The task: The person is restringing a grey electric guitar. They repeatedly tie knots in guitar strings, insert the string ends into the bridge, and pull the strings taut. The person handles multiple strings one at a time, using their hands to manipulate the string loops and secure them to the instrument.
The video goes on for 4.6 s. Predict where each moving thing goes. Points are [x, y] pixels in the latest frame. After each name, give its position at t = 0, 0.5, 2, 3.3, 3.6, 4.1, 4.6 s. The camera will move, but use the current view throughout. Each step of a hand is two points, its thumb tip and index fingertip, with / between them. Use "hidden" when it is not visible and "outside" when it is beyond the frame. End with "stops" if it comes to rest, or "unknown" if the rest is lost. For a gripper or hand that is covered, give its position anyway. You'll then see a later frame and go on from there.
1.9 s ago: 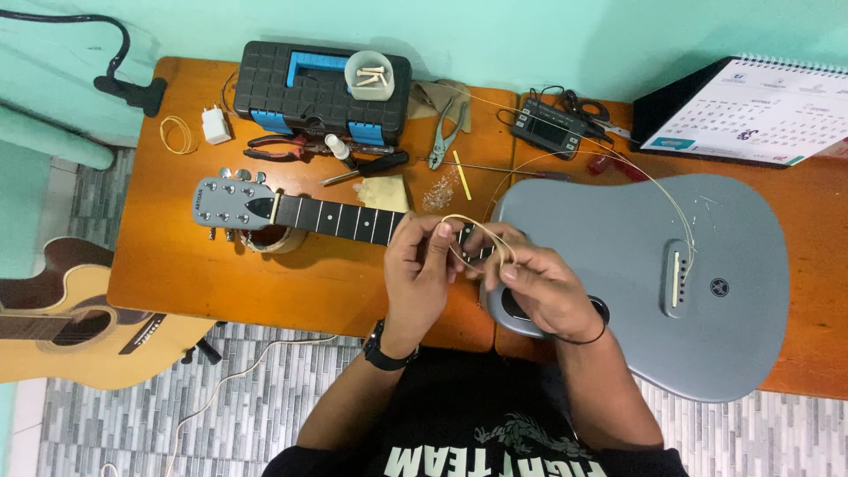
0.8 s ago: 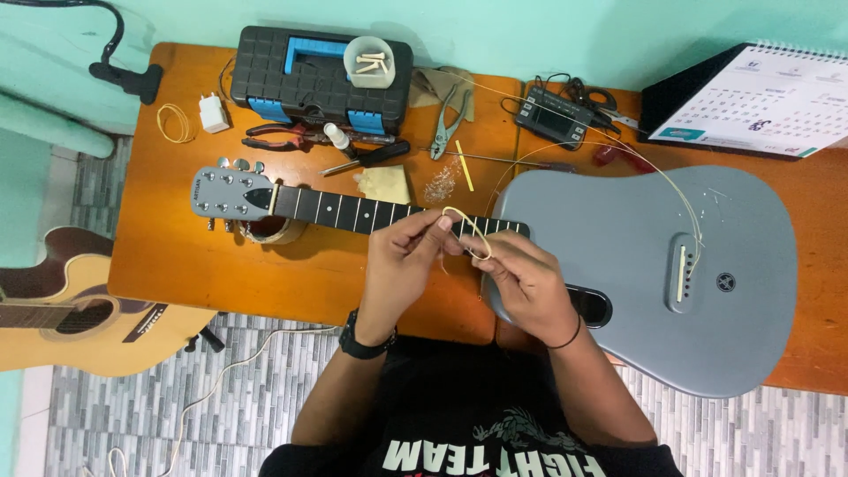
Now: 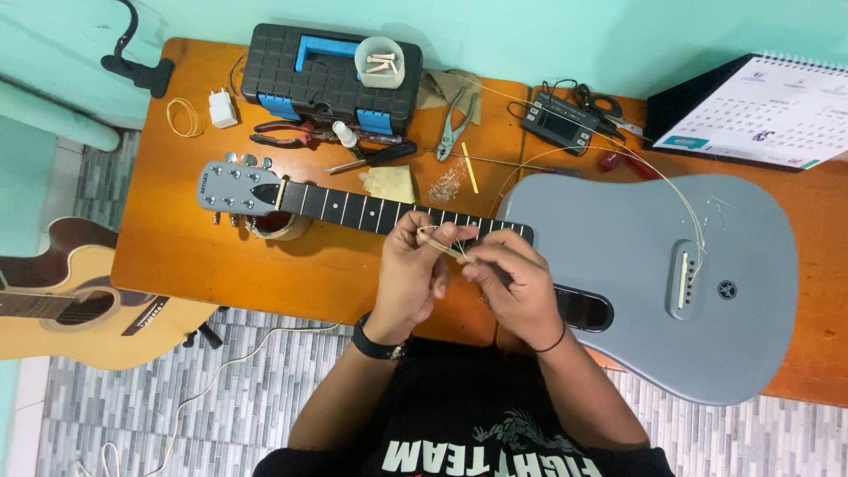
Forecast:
brass guitar string, thick: [445, 245] [479, 244] [412, 288] [353, 264] [351, 254] [367, 257] [385, 268]
left hand: [451, 222]/[430, 231] [463, 261]/[481, 251] [426, 331]/[418, 306] [371, 292]/[364, 279] [365, 277]/[362, 267] [376, 276]/[376, 263] [387, 283]/[381, 263]
right hand: [466, 263]/[463, 257] [490, 241]/[493, 254] [410, 257]/[412, 253] [386, 267]/[394, 261] [387, 291]/[395, 251] [400, 278]/[398, 279] [394, 272]/[394, 279]

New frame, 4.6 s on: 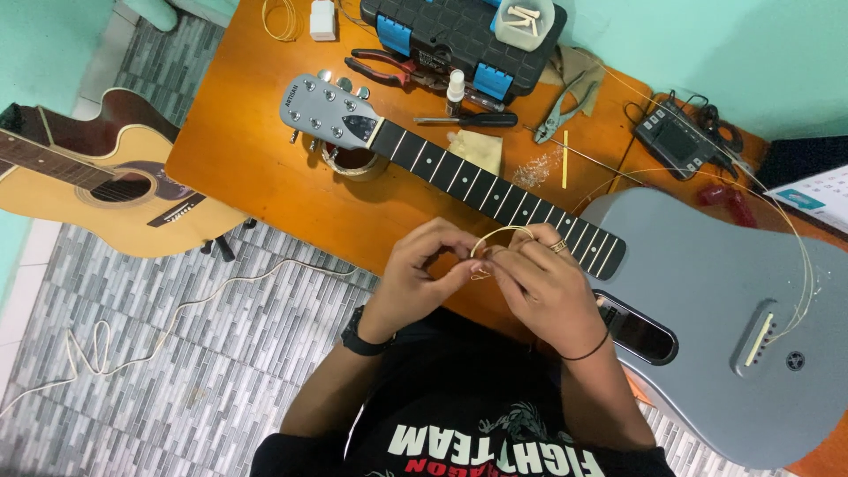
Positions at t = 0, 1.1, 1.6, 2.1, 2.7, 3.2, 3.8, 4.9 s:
brass guitar string, thick: [504, 252] [245, 47] [286, 25] [285, 19] outside [285, 8] stops
left hand: [482, 264]/[482, 242] [254, 147]/[273, 149] [284, 166]/[302, 178] [296, 168]/[310, 182] [296, 166]/[309, 179] [318, 186]/[341, 200] [731, 369]/[738, 368] outside
right hand: [490, 254]/[489, 262] [242, 23]/[239, 20] outside outside/[278, 2] outside [421, 53]/[426, 45] [773, 370]/[776, 365] [808, 355]/[810, 348]

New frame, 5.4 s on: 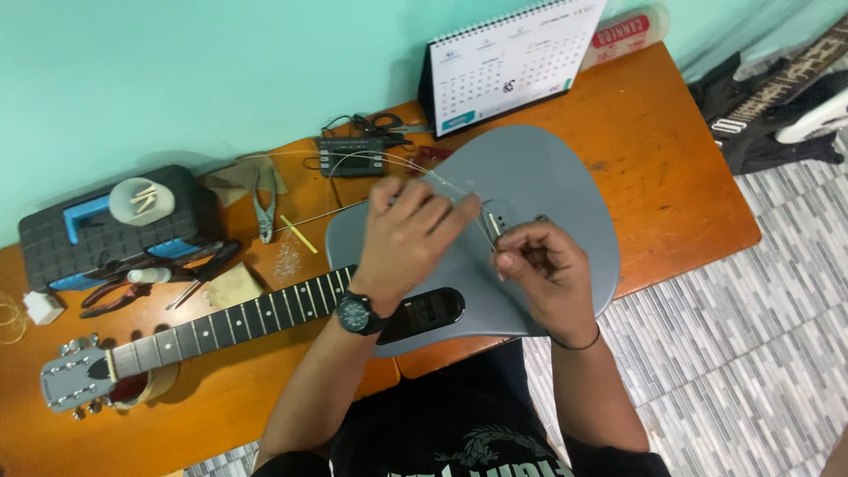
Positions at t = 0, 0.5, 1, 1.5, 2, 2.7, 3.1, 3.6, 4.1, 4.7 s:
brass guitar string: [411, 167] [362, 252] [299, 154] [310, 166] [340, 137] [341, 138] [377, 142] [343, 164] [234, 256] [264, 275]
thin guitar string: [342, 162] [312, 184] [326, 180] [309, 259] [315, 242] [281, 374] stops
left hand: [450, 191]/[470, 201] [260, 162]/[263, 153] [239, 145]/[254, 155] [267, 187]/[265, 178] [291, 200]/[300, 170] [280, 176]/[301, 160] [295, 187]/[298, 182] [254, 213]/[262, 191] [126, 298]/[120, 290] [223, 336]/[180, 311]
right hand: [497, 254]/[502, 241] [490, 395]/[491, 403] [378, 277]/[372, 256] [299, 184]/[289, 184] [307, 124]/[306, 118] [314, 138]/[315, 134] [382, 96]/[389, 101] [299, 173]/[303, 168] [215, 293]/[210, 276] [184, 356]/[221, 348]

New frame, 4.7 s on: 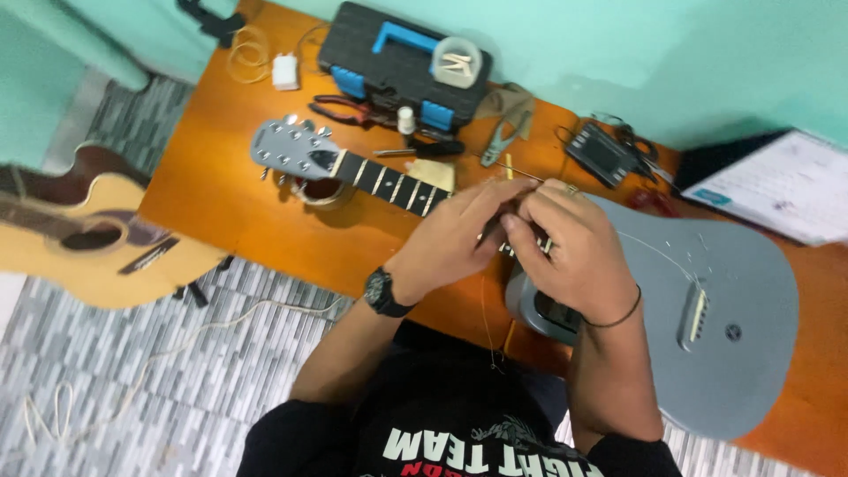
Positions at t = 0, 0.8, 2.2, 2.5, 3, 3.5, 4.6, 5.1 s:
brass guitar string: [527, 196] [453, 212] [444, 239] [401, 217] [418, 199] [429, 165] [468, 194] [451, 203]
left hand: [512, 221]/[535, 182] [443, 216]/[453, 226] [424, 245]/[444, 259] [382, 233]/[403, 242] [432, 219]/[442, 213] [397, 180]/[409, 194] [445, 210]/[470, 219] [453, 210]/[459, 210]
right hand: [504, 215]/[519, 230] [455, 207]/[449, 204] [464, 228]/[454, 231] [461, 197]/[449, 192] [443, 219]/[445, 220] [520, 147]/[504, 149] [487, 190]/[465, 174] [475, 241]/[474, 241]

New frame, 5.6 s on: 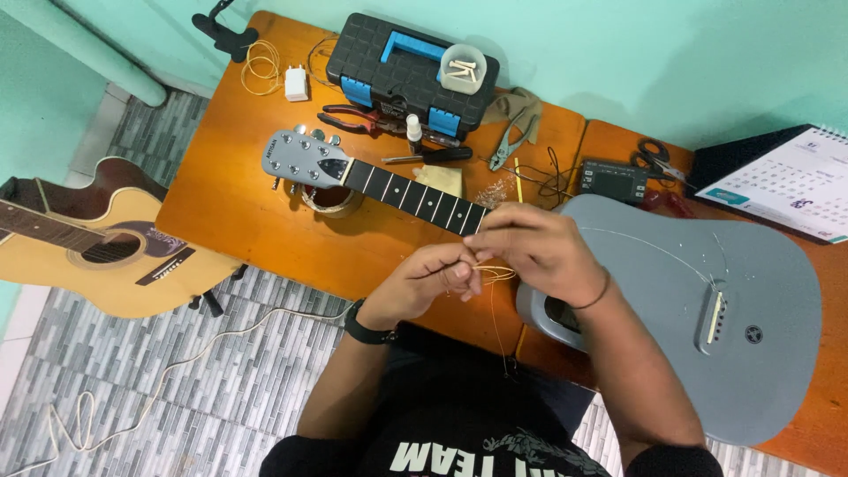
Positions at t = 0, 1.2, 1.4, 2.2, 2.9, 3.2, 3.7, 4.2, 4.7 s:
brass guitar string: [488, 272] [478, 226] [482, 224] [498, 236] [483, 272] [492, 274] [478, 246] [389, 231] [239, 131]
left hand: [468, 268]/[478, 289] [467, 221]/[479, 227] [468, 219]/[480, 225] [484, 229]/[493, 248] [486, 284]/[491, 274] [482, 300]/[493, 287] [472, 243]/[460, 239] [363, 224]/[367, 221] [196, 129]/[200, 134]
right hand: [486, 243]/[471, 246] [486, 220]/[479, 227] [493, 219]/[487, 203] [527, 216]/[516, 228] [528, 219]/[519, 233] [524, 221]/[512, 236] [526, 223]/[516, 237] [414, 203]/[412, 213] [217, 120]/[210, 101]

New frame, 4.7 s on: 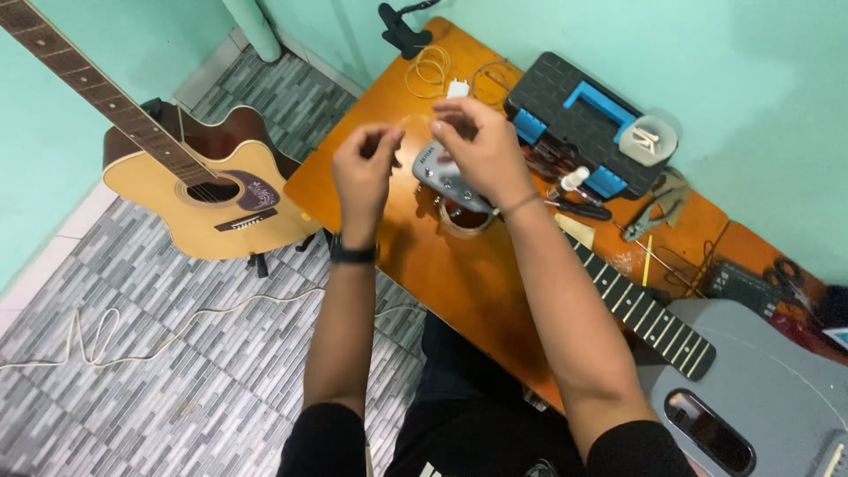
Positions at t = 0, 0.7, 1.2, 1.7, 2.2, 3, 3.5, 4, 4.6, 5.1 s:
brass guitar string: [417, 136] [413, 101] [401, 108] stops
thin guitar string: [722, 331] [722, 331] [722, 331] [722, 331] [722, 331] [722, 331] [722, 331] [722, 331] [722, 331] outside
black digital tuner with cable: [742, 290] [742, 290] [742, 290] [736, 289] [775, 262] [723, 228] [737, 227] [706, 217] [717, 223] [717, 223]
left hand: [398, 128]/[395, 133] [396, 88]/[396, 89] [567, 159]/[585, 135] [703, 270]/[696, 277] [738, 229]/[726, 230] [716, 196]/[720, 171] [718, 198]/[723, 193] [680, 214]/[687, 202] [684, 232]/[668, 238] outside
right hand: [430, 129]/[429, 109] [428, 109]/[431, 100] [780, 249]/[775, 244] [747, 314]/[749, 279] [787, 272]/[788, 250] [745, 232]/[741, 239] [733, 239]/[728, 252] [733, 217]/[731, 222] [796, 232]/[782, 229] outside

